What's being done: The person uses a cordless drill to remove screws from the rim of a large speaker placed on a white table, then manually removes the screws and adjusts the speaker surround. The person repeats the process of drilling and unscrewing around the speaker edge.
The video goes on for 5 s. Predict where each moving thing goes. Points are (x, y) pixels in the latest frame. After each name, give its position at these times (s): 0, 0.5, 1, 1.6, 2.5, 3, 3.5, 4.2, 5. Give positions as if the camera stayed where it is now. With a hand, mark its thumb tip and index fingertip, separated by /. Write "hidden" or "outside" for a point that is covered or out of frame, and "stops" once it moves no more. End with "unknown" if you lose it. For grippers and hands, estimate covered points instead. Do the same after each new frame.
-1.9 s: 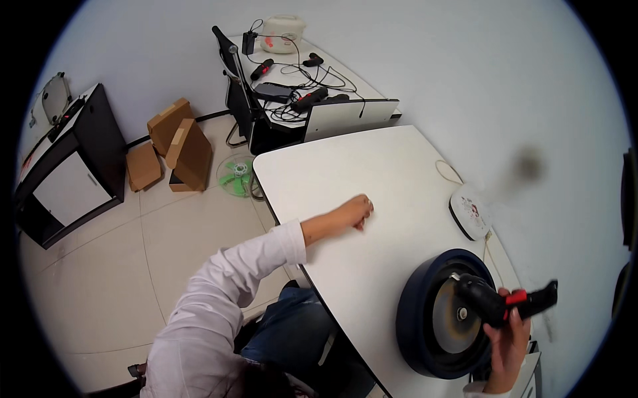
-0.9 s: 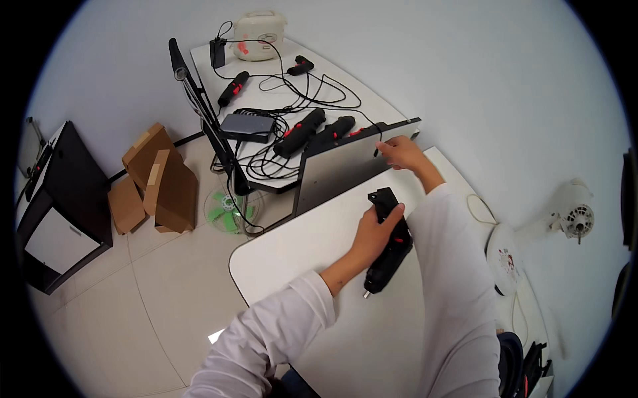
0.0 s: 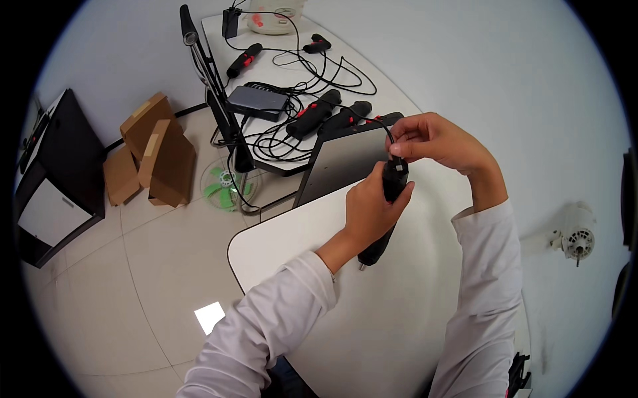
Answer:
black and red cordless drill: (387, 214) (385, 213) (384, 213) (382, 213) (380, 165) (388, 148) (390, 147) (388, 151) (387, 152)
black charging cable: (386, 129) (386, 125) (379, 125) (365, 126) (311, 126) stops
left hand: (411, 188)/(394, 177) (411, 180)/(391, 180) (408, 177)/(390, 178) (398, 167)/(392, 172) (341, 127)/(370, 136) (386, 148)/(386, 163) (386, 150)/(385, 164) (380, 150)/(385, 165) (378, 149)/(385, 163)
right hand: (393, 145)/(391, 146) (392, 143)/(389, 143) (386, 146)/(395, 147) (369, 144)/(379, 148) (382, 207)/(374, 200) (398, 190)/(391, 184) (397, 195)/(392, 184) (396, 196)/(390, 188) (401, 192)/(392, 189)

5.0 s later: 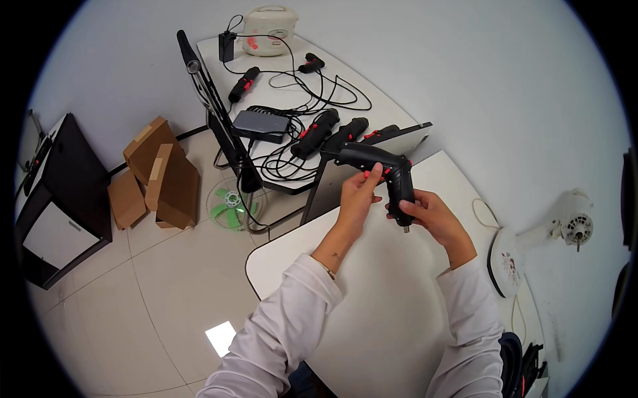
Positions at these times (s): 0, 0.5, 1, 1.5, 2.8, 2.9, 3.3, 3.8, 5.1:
black and red cordless drill: (387, 165) (402, 92) (361, 110) (373, 115) hidden hidden hidden hidden hidden
round blue speaker-like appliance: (510, 362) (510, 362) (510, 362) (510, 362) (510, 362) outside outside outside outside
left hand: (378, 164)/(386, 176) (411, 231)/(407, 232) (403, 258)/(399, 263) (396, 236)/(401, 232) outside outside outside outside outside
right hand: (402, 201)/(394, 199) (409, 106)/(411, 116) (374, 112)/(385, 116) (428, 109)/(427, 97) outside outside outside outside outside

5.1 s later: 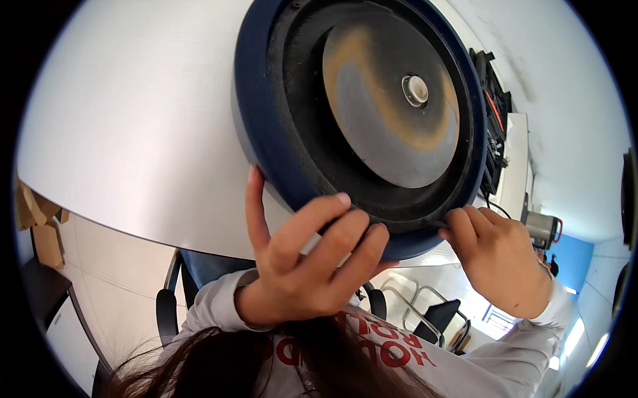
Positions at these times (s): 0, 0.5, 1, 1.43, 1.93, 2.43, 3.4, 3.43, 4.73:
round blue speaker-like appliance: (361, 114) (346, 112) (338, 111) (345, 107) (338, 113) stops
metal screwdriver bit: (439, 224) (437, 229) (442, 236) stops
left hand: (387, 253)/(372, 236) (373, 270)/(383, 255) (369, 285)/(384, 269) (371, 273)/(385, 257) (363, 265)/(385, 246) (373, 266)/(387, 251) (374, 271)/(388, 259) stops
right hand: (446, 234)/(463, 229) (442, 237)/(458, 253) (455, 248)/(467, 244) (472, 230)/(468, 225) (470, 233)/(463, 223) (450, 240)/(476, 243) (460, 236)/(469, 234) (467, 233)/(470, 228) (464, 238)/(474, 240)

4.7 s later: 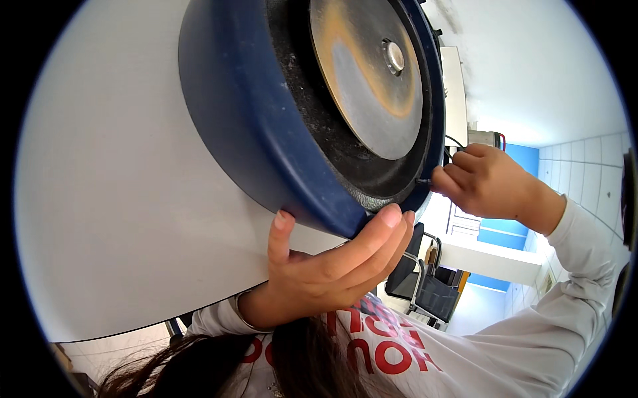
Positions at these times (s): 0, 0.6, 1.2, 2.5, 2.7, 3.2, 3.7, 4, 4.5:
round blue speaker-like appliance: (317, 95) (318, 91) (316, 95) (333, 94) (343, 83) (384, 86) (356, 74) (347, 71) (355, 77)
metal screwdriver bit: (425, 181) (425, 180) (426, 182) hidden hidden hidden (417, 172) (416, 164) (413, 182)
left hand: (380, 240)/(391, 225) (377, 244)/(393, 222) (382, 243)/(393, 225) (362, 237)/(387, 212) (345, 228)/(380, 205) (387, 215)/(417, 189) (389, 201)/(402, 189) (373, 207)/(392, 189) (363, 223)/(384, 197)
right hand: (445, 183)/(457, 183) (442, 186)/(443, 176) (435, 175)/(448, 215) (447, 168)/(445, 165) (440, 166)/(443, 161) (427, 175)/(424, 164) (412, 179)/(420, 167) (409, 174)/(415, 162) (404, 188)/(413, 178)

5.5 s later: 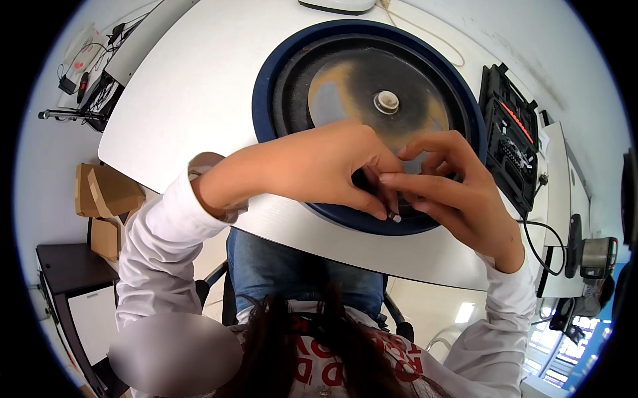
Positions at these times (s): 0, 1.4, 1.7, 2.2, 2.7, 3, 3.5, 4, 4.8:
left hand: (381, 211)/(395, 202) (373, 210)/(383, 198) (373, 210)/(381, 195) (376, 217)/(374, 204) (365, 216)/(382, 196) (369, 204)/(375, 199) (366, 203)/(377, 198) (309, 210)/(297, 153) (302, 201)/(308, 164)
right hand: (415, 212)/(393, 184) (391, 224)/(420, 208) (383, 212)/(412, 212) (391, 216)/(411, 207) (397, 220)/(412, 205) (395, 222)/(412, 204) (402, 219)/(417, 205) (425, 213)/(419, 210) (404, 205)/(431, 236)

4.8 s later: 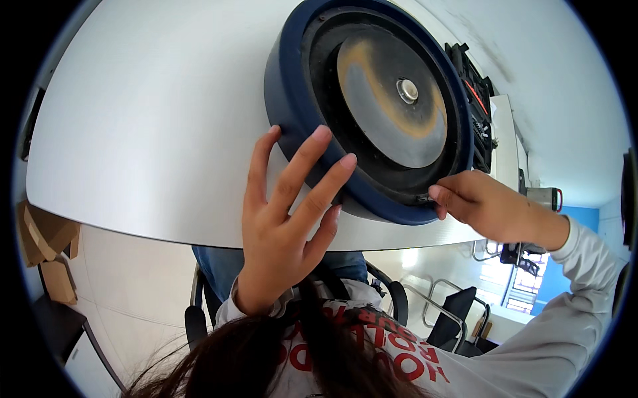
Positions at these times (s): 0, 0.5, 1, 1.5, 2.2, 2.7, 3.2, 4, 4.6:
round blue speaker-like appliance: (370, 109) (363, 113) (363, 114) (364, 115) (366, 116) (359, 120) stops
metal screwdriver bit: (426, 198) (432, 207) hidden hidden (439, 202) (434, 205) (442, 207) stops
left hand: (324, 202)/(349, 165) (321, 211)/(351, 179) (323, 208)/(351, 174) unknown
right hand: (432, 193)/(449, 215) (444, 214)/(458, 208) (459, 197)/(447, 190) (450, 204)/(453, 196) (443, 193)/(457, 236) (442, 206)/(450, 232) (460, 212)/(458, 204) (449, 201)/(456, 239) (454, 217)/(462, 215)

